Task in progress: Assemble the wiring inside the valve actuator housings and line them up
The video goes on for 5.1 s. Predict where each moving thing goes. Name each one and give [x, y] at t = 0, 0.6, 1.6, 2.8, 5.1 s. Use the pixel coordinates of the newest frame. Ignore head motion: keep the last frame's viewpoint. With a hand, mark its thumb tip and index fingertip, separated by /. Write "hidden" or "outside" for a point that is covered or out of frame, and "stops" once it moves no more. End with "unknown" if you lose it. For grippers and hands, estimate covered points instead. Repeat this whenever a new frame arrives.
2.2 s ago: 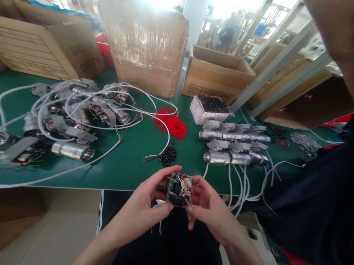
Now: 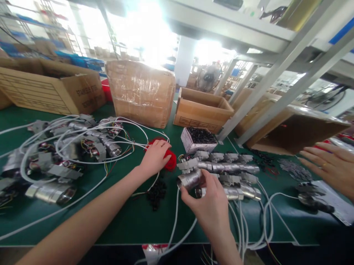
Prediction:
steel valve actuator with grey housing and cable: [190, 175] [181, 160] [178, 159] [183, 161] [183, 161]
steel valve actuator with grey housing and cable: hidden hidden hidden [114, 133] [132, 260]
bunch of red rubber rings: [166, 158] [157, 153] [154, 154] stops
left hand: [169, 156]/[171, 151] [158, 150]/[156, 145] [155, 152]/[152, 149] [120, 130]/[116, 123] [137, 248]/[142, 233]
right hand: [185, 185]/[200, 171] [175, 164]/[187, 157] [168, 167]/[170, 161] [151, 188]/[154, 184] outside/[158, 241]

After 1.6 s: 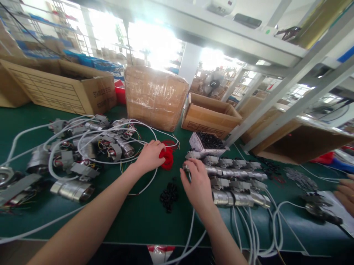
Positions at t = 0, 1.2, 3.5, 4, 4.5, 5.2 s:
steel valve actuator with grey housing and cable: hidden [129, 133] [157, 258] [169, 238] [179, 232] [182, 227]
left hand: [168, 154]/[165, 151] [135, 131]/[131, 124] [165, 246]/[169, 232] [177, 252]/[172, 207] [181, 245]/[178, 219] [177, 240]/[182, 240]
right hand: [182, 170]/[183, 164] [168, 189]/[169, 185] outside/[176, 241] [177, 237]/[169, 223] [182, 244]/[183, 211] [177, 241]/[180, 209]

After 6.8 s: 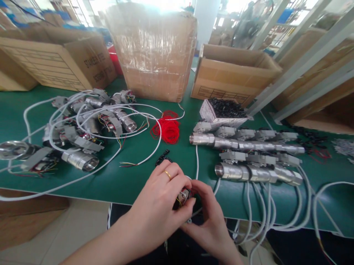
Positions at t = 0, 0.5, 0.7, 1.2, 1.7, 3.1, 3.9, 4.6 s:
steel valve actuator with grey housing and cable: [184, 198] [194, 207] [188, 197] [179, 200] [182, 195] [175, 212] [171, 208] [168, 212]
left hand: [188, 193]/[190, 195] [196, 199]/[198, 211] [190, 198]/[186, 214] [184, 194]/[186, 190] [181, 195]/[192, 202] [177, 235]/[174, 192] [179, 231]/[179, 188] [180, 230]/[179, 194]
right hand: [174, 214]/[187, 184] [175, 211]/[186, 182] [174, 211]/[184, 182] [174, 210]/[183, 182] [173, 207]/[183, 183] [174, 163]/[167, 163] [181, 188]/[170, 195] [165, 205]/[162, 223]

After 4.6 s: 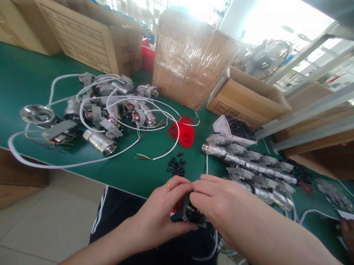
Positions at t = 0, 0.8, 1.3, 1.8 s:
right hand: [194, 202]/[189, 218] [194, 200]/[191, 213] [200, 205]/[192, 223] [196, 203]/[194, 212]

